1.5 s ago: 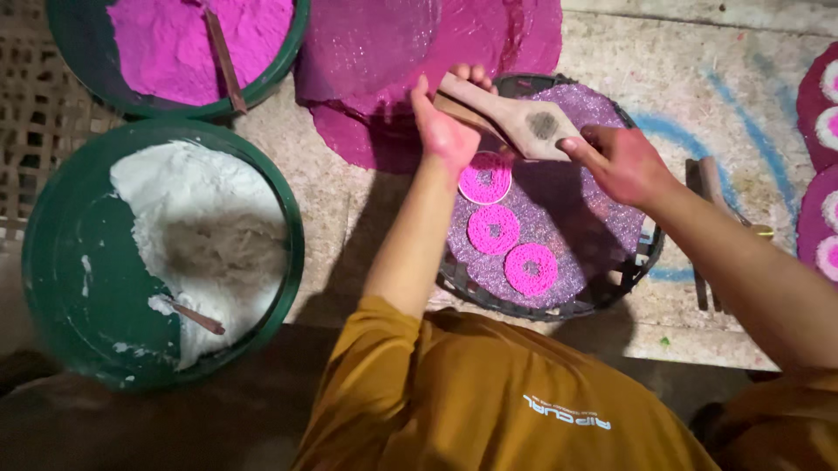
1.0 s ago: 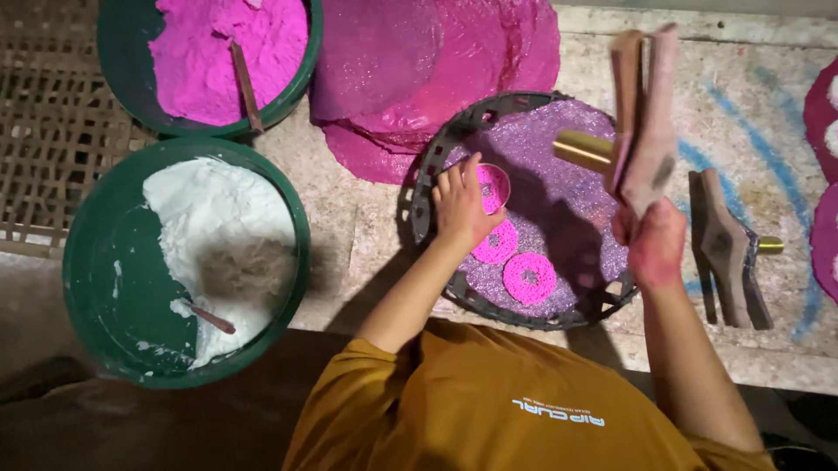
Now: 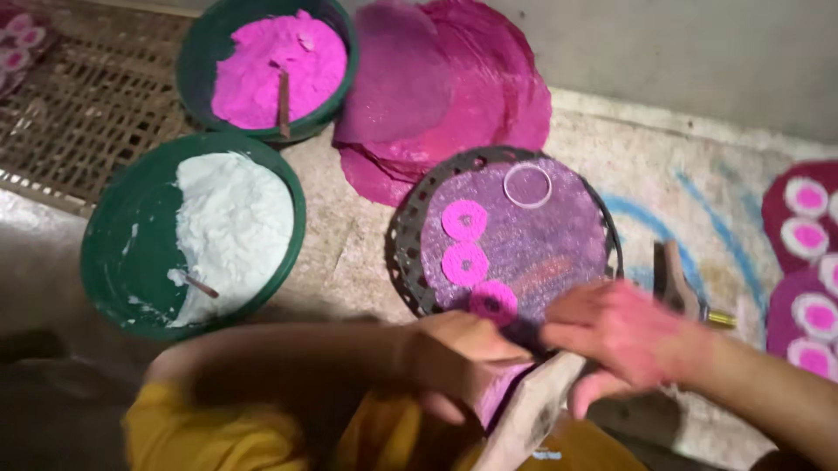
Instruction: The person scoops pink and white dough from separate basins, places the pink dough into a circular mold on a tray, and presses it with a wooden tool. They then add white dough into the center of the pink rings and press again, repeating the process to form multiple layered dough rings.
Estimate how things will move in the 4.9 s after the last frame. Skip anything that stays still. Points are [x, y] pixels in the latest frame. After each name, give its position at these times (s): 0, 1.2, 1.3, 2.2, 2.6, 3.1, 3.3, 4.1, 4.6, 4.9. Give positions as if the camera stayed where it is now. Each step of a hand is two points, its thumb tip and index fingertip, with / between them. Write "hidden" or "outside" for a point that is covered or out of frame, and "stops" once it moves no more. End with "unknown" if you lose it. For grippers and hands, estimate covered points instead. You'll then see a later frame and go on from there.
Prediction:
wooden dough press with brass nozzle, pink-stained: [526, 399] [182, 175] [177, 172] [211, 158] [149, 141] [210, 168] [160, 158] [171, 136] [173, 168] [194, 164]
wooden spatula with pink dough: [284, 102] [320, 78] [327, 79] [343, 136] [326, 179] [350, 140] [270, 148] [305, 174] [287, 177] [370, 169]
left hand: [497, 418]/[527, 389] [200, 197]/[200, 188] [196, 193]/[194, 180] [224, 184]/[234, 178] [178, 155]/[181, 146] [221, 174]/[215, 147] [197, 162]/[183, 145] [186, 150]/[158, 124] [197, 172]/[201, 165] [204, 180]/[182, 130]
right hand: [568, 428]/[572, 357] [305, 86]/[310, 69] [317, 88]/[322, 79] [341, 152]/[322, 122] [303, 177]/[284, 159] [241, 168]/[220, 154] [248, 138]/[220, 116] [253, 167]/[242, 153] [239, 152]/[214, 140] [221, 156]/[210, 145]

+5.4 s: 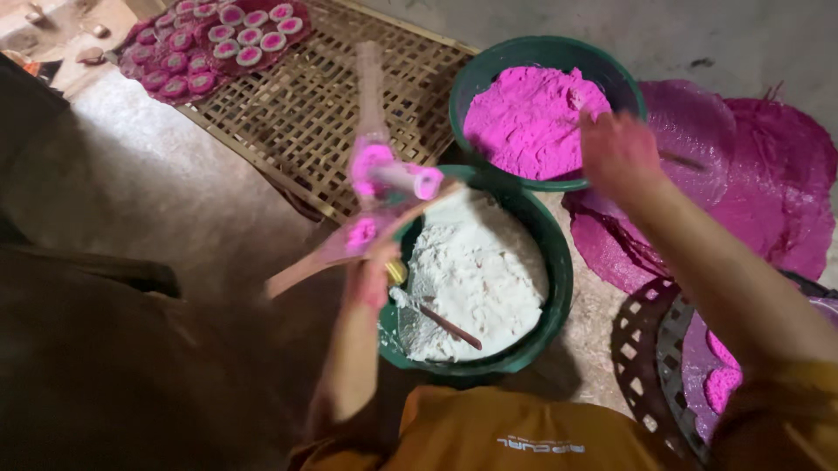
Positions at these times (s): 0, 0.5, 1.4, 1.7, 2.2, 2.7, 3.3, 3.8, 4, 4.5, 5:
wooden dough press with brass nozzle, pink-stained: [367, 220] [583, 342] outside outside outside outside [819, 433] [784, 354] [777, 358] [774, 345] [837, 364]
white plastic ring mold: [817, 328] [817, 328] [817, 328] [817, 328] [817, 328] [692, 350] [753, 365] stops
wooden spatula with pink dough: [628, 147] [547, 141] stops
round black woven tray with purple liner: [746, 366] [746, 366] [746, 366] [804, 426] [782, 416] [780, 404] stops
left hand: [394, 250]/[395, 241] [574, 378]/[594, 327] outside [727, 326]/[701, 298] [665, 393]/[624, 349] [697, 378]/[706, 371] [735, 289]/[808, 299] [688, 254]/[714, 266] [680, 264]/[701, 274] [691, 246]/[709, 259] [726, 280]/[754, 285]
right hand: [591, 153]/[583, 117] [768, 293]/[800, 190] outside outside outside outside outside [832, 398]/[802, 441] [823, 394]/[805, 448] [806, 379]/[787, 400] outside

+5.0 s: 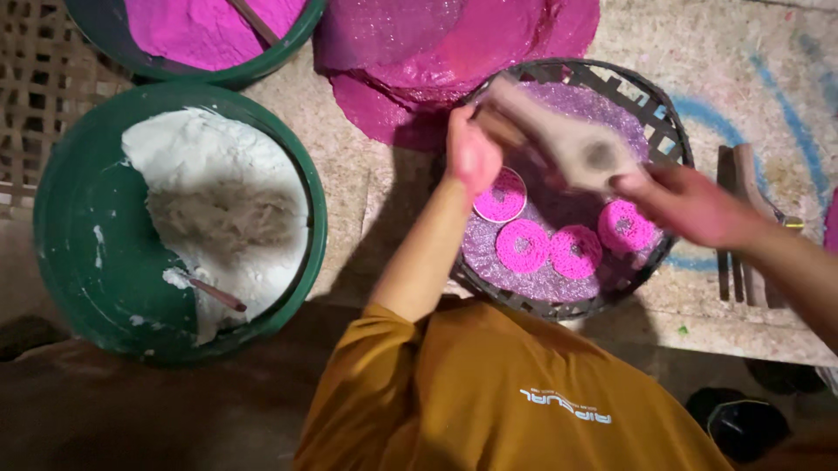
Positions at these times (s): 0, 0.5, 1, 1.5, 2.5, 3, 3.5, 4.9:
wooden dough press with brass nozzle, pink-stained: [579, 152] [725, 178] [704, 173] [542, 123] [515, 130] [717, 139] [821, 269] [172, 432]
white plastic ring mold: [499, 195] [507, 200] [503, 146] [502, 155] [502, 155] [499, 147] [578, 134] hidden
left hand: [474, 111]/[501, 102] [504, 230]/[513, 150] [488, 149]/[500, 97] [446, 46]/[465, 69] [446, 57]/[451, 81] [527, 168]/[488, 105] [585, 167]/[570, 89] [187, 444]/[232, 408]
right hand: [625, 182]/[627, 211] [776, 229]/[679, 215] [741, 225]/[664, 212] [577, 137]/[578, 183] [548, 147]/[550, 155] [751, 188]/[696, 209] [822, 330]/[757, 300] [337, 332]/[314, 312]

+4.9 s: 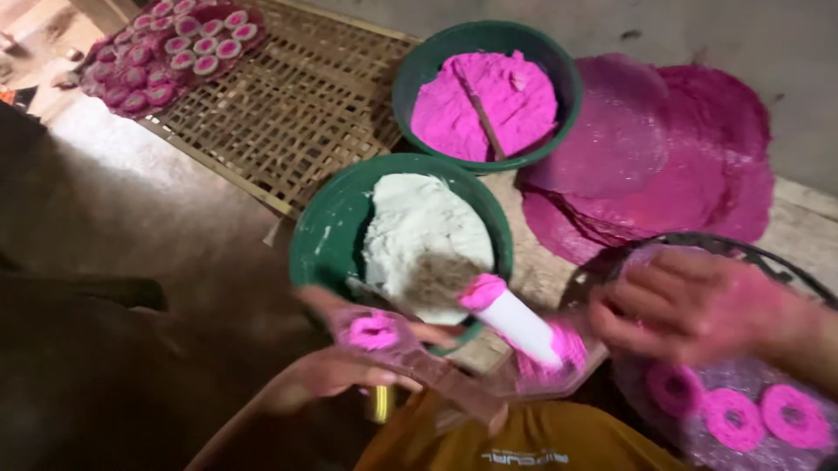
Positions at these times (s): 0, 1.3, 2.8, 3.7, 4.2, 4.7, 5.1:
wooden dough press with brass nozzle, pink-stained: [426, 353] [404, 89] [492, 210] [663, 292] [640, 250] [485, 193] [633, 295]
wooden spatula with pink dough: [482, 115] [478, 90] [621, 263] [674, 383] [649, 321] [502, 133] [502, 133]
left hand: [421, 371]/[438, 369] [420, 107]/[418, 103] [509, 231]/[506, 196] [683, 308]/[668, 236] [634, 253]/[641, 201] [507, 232]/[510, 223] [606, 330]/[627, 288]
right hand: [600, 330]/[596, 307] [480, 96]/[464, 77] [683, 299]/[636, 243] [746, 444]/[739, 391] [698, 361]/[696, 320] [626, 143]/[609, 106] [800, 235]/[708, 207]

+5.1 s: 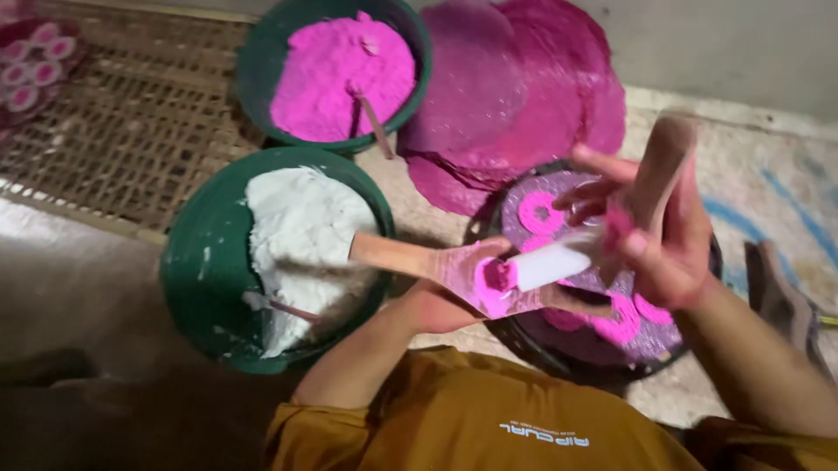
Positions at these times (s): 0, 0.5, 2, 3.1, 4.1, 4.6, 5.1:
wooden dough press with brass nozzle, pink-stained: [513, 275] [598, 326] [713, 306] [569, 216] [562, 222] [738, 245] [776, 300]
white plastic ring mold: [605, 201] [605, 201] [545, 244] [535, 246] [535, 246] [540, 244] [550, 251]
left hand: [508, 307]/[515, 261] [568, 375]/[585, 350] [528, 279]/[538, 260] [480, 159]/[494, 162] [485, 165]/[501, 166] [527, 268]/[547, 208] [539, 279]/[567, 222]
right hand: [626, 188]/[549, 174] [633, 362]/[659, 309] [677, 368]/[660, 328] [609, 242]/[614, 283] [598, 243]/[600, 272] [777, 292]/[712, 287] [823, 368]/[727, 342]

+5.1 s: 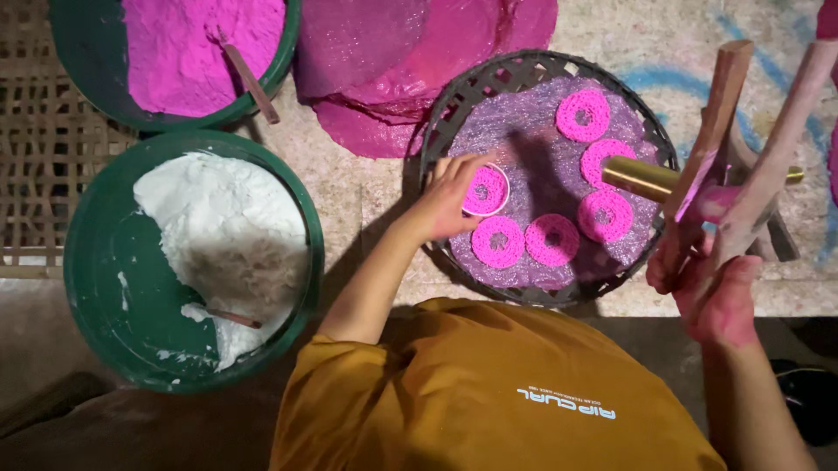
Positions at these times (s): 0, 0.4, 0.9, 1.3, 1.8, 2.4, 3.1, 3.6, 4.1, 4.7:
wooden dough press with brass nozzle, pink-stained: [717, 199] [762, 235] [678, 223] [592, 168] [587, 168] [571, 172] [800, 232] [811, 261] outside [318, 406]
white plastic ring mold: [483, 188] [548, 183] [553, 194] [549, 195] [549, 195] [549, 195] [544, 183] [552, 134] [530, 135] [530, 135]
left hand: [477, 221]/[492, 153] [542, 206]/[562, 145] [568, 181]/[577, 138] [475, 94]/[509, 114] [483, 103]/[505, 123] [477, 102]/[498, 120] [537, 215]/[564, 136] [615, 221]/[640, 132] outside [358, 419]/[360, 401]
right hand: [767, 271]/[673, 248] [814, 303]/[707, 268] [701, 262]/[663, 271] [633, 187]/[638, 230] [622, 185]/[639, 209] [608, 188]/[613, 209] [837, 280]/[754, 287] [803, 310]/[772, 319] outside/[795, 442] [489, 367]/[492, 328]

